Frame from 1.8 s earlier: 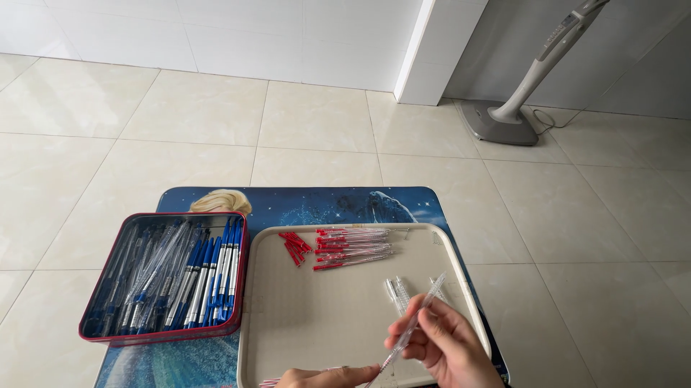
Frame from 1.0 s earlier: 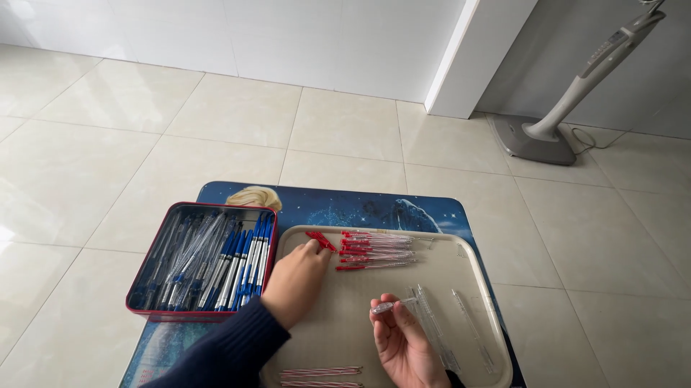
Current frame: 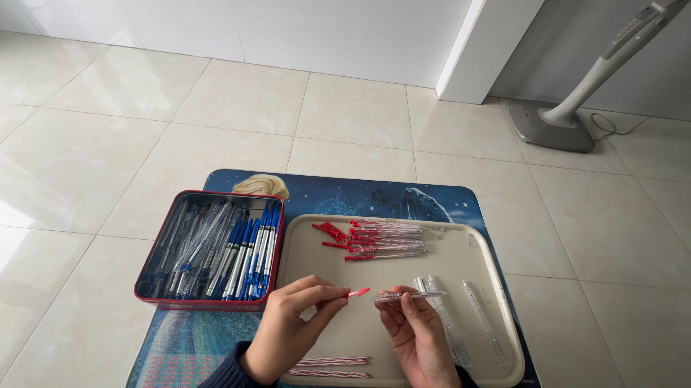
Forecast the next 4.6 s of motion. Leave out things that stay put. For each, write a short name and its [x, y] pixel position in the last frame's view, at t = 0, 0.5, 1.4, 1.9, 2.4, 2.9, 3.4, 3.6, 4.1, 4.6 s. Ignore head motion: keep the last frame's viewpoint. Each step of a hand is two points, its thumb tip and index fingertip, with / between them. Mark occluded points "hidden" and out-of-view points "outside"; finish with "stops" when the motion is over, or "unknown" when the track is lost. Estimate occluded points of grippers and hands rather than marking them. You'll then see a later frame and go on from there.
clear pen barrel: [409, 296] [411, 298] [397, 308] [400, 314] [405, 321] [401, 325] [402, 329] stops
red pen clip cap: [358, 292] [359, 308] [366, 314] [368, 318] [372, 322] [371, 334] [372, 338] [373, 342] [370, 345] [365, 345]
left hand: [340, 304]/[348, 295] [346, 309]/[349, 312] [352, 315]/[365, 308] [352, 315]/[365, 306] [359, 326]/[369, 317] [358, 335]/[369, 320] [359, 343]/[373, 321] [361, 350]/[374, 326] [358, 350]/[375, 325] [355, 355]/[377, 322]
right hand: [405, 299]/[393, 288] [405, 302]/[394, 290] [395, 311]/[382, 302] [387, 320]/[378, 310] [388, 316]/[380, 307] [390, 330]/[379, 325] [391, 331]/[376, 324] [389, 340]/[374, 331] [389, 336]/[374, 330] [386, 334]/[374, 327]

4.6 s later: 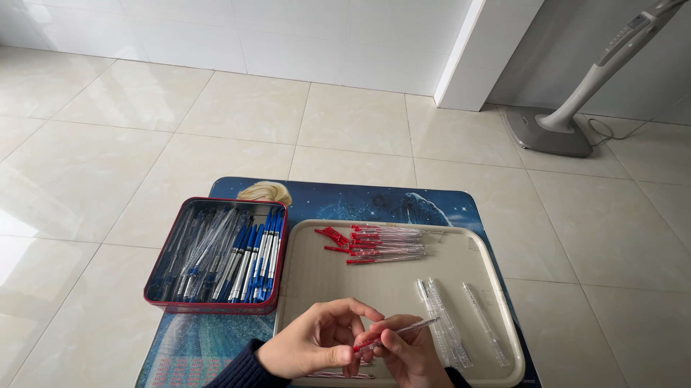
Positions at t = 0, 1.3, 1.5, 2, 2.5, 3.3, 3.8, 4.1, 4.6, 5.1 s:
clear pen barrel: [399, 332] [384, 259] stops
red pen clip cap: [365, 345] [357, 260] stops
red striped ink refill: hidden [335, 362] [335, 362] [332, 332] [328, 302] [387, 348] [399, 352] [397, 353] [400, 352] [392, 354]
small metal spring: hidden hidden hidden hidden [470, 243] [428, 310] [413, 321] [414, 323] [413, 327] [403, 332]
left hand: [354, 353]/[376, 323] [341, 339]/[341, 333] [336, 370]/[337, 358] [342, 344]/[336, 342] [331, 310]/[330, 310] [379, 354]/[403, 335] [396, 373]/[414, 338] [393, 375]/[411, 340] [392, 370]/[405, 340] [388, 372]/[398, 336]
right hand: [386, 335]/[374, 329] [401, 307]/[392, 296] [402, 307]/[391, 297] [459, 290]/[451, 287] [475, 247]/[479, 253] [438, 302]/[421, 288] [421, 320]/[414, 301] [420, 323]/[412, 305] [419, 325]/[413, 309] [410, 341]/[402, 325]

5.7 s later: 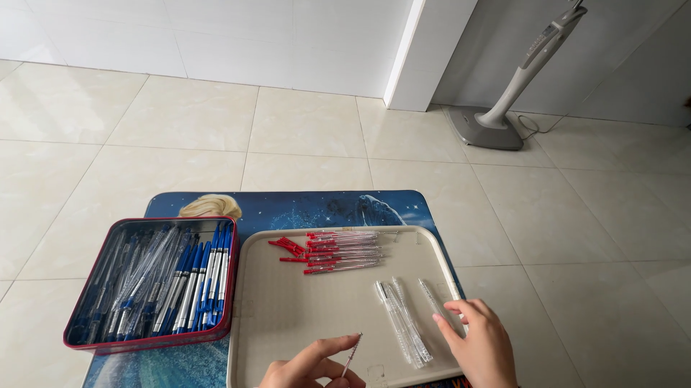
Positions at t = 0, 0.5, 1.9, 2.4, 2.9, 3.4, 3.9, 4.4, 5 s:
clear pen barrel: [410, 317] [418, 311] [379, 322] [365, 311] [371, 307] [370, 311] [370, 314] [370, 319] [366, 327]
red pen clip cap: [293, 260] [293, 260] [293, 260] [295, 265] [299, 277] [288, 307] [286, 316] [304, 327] [309, 330]
left hand: [348, 381]/[356, 346] [346, 382]/[354, 346] outside/[346, 338] [291, 282]/[293, 271] [282, 280]/[283, 275] [266, 324]/[273, 309] [274, 334]/[280, 318] [306, 330]/[312, 333] [322, 332]/[330, 328]
right hand: [440, 322]/[446, 316] [414, 317]/[423, 318] [375, 329]/[369, 314] [376, 307]/[362, 301] [373, 313]/[365, 303] [370, 317]/[363, 308] [371, 320]/[364, 309] [364, 325]/[358, 309] [358, 331]/[352, 316]

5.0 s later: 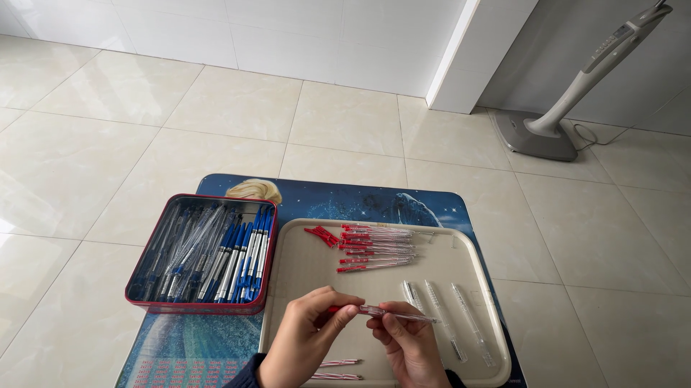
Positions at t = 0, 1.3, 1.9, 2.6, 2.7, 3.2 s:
clear pen barrel: [397, 315] [397, 322] [399, 317] [399, 319] [400, 315] [383, 244]
red pen clip cap: [342, 309] [357, 323] [371, 309] [362, 321] [363, 315] [359, 243]
left hand: [356, 311]/[363, 309] [364, 332]/[368, 327] [358, 324]/[354, 319] [369, 327]/[363, 319] [366, 322]/[362, 312] [352, 258]/[353, 255]
right hand: [387, 319]/[382, 305] [369, 329]/[366, 306] [386, 319]/[380, 307] [371, 324]/[363, 312] [378, 319]/[370, 307] [387, 314]/[380, 300]

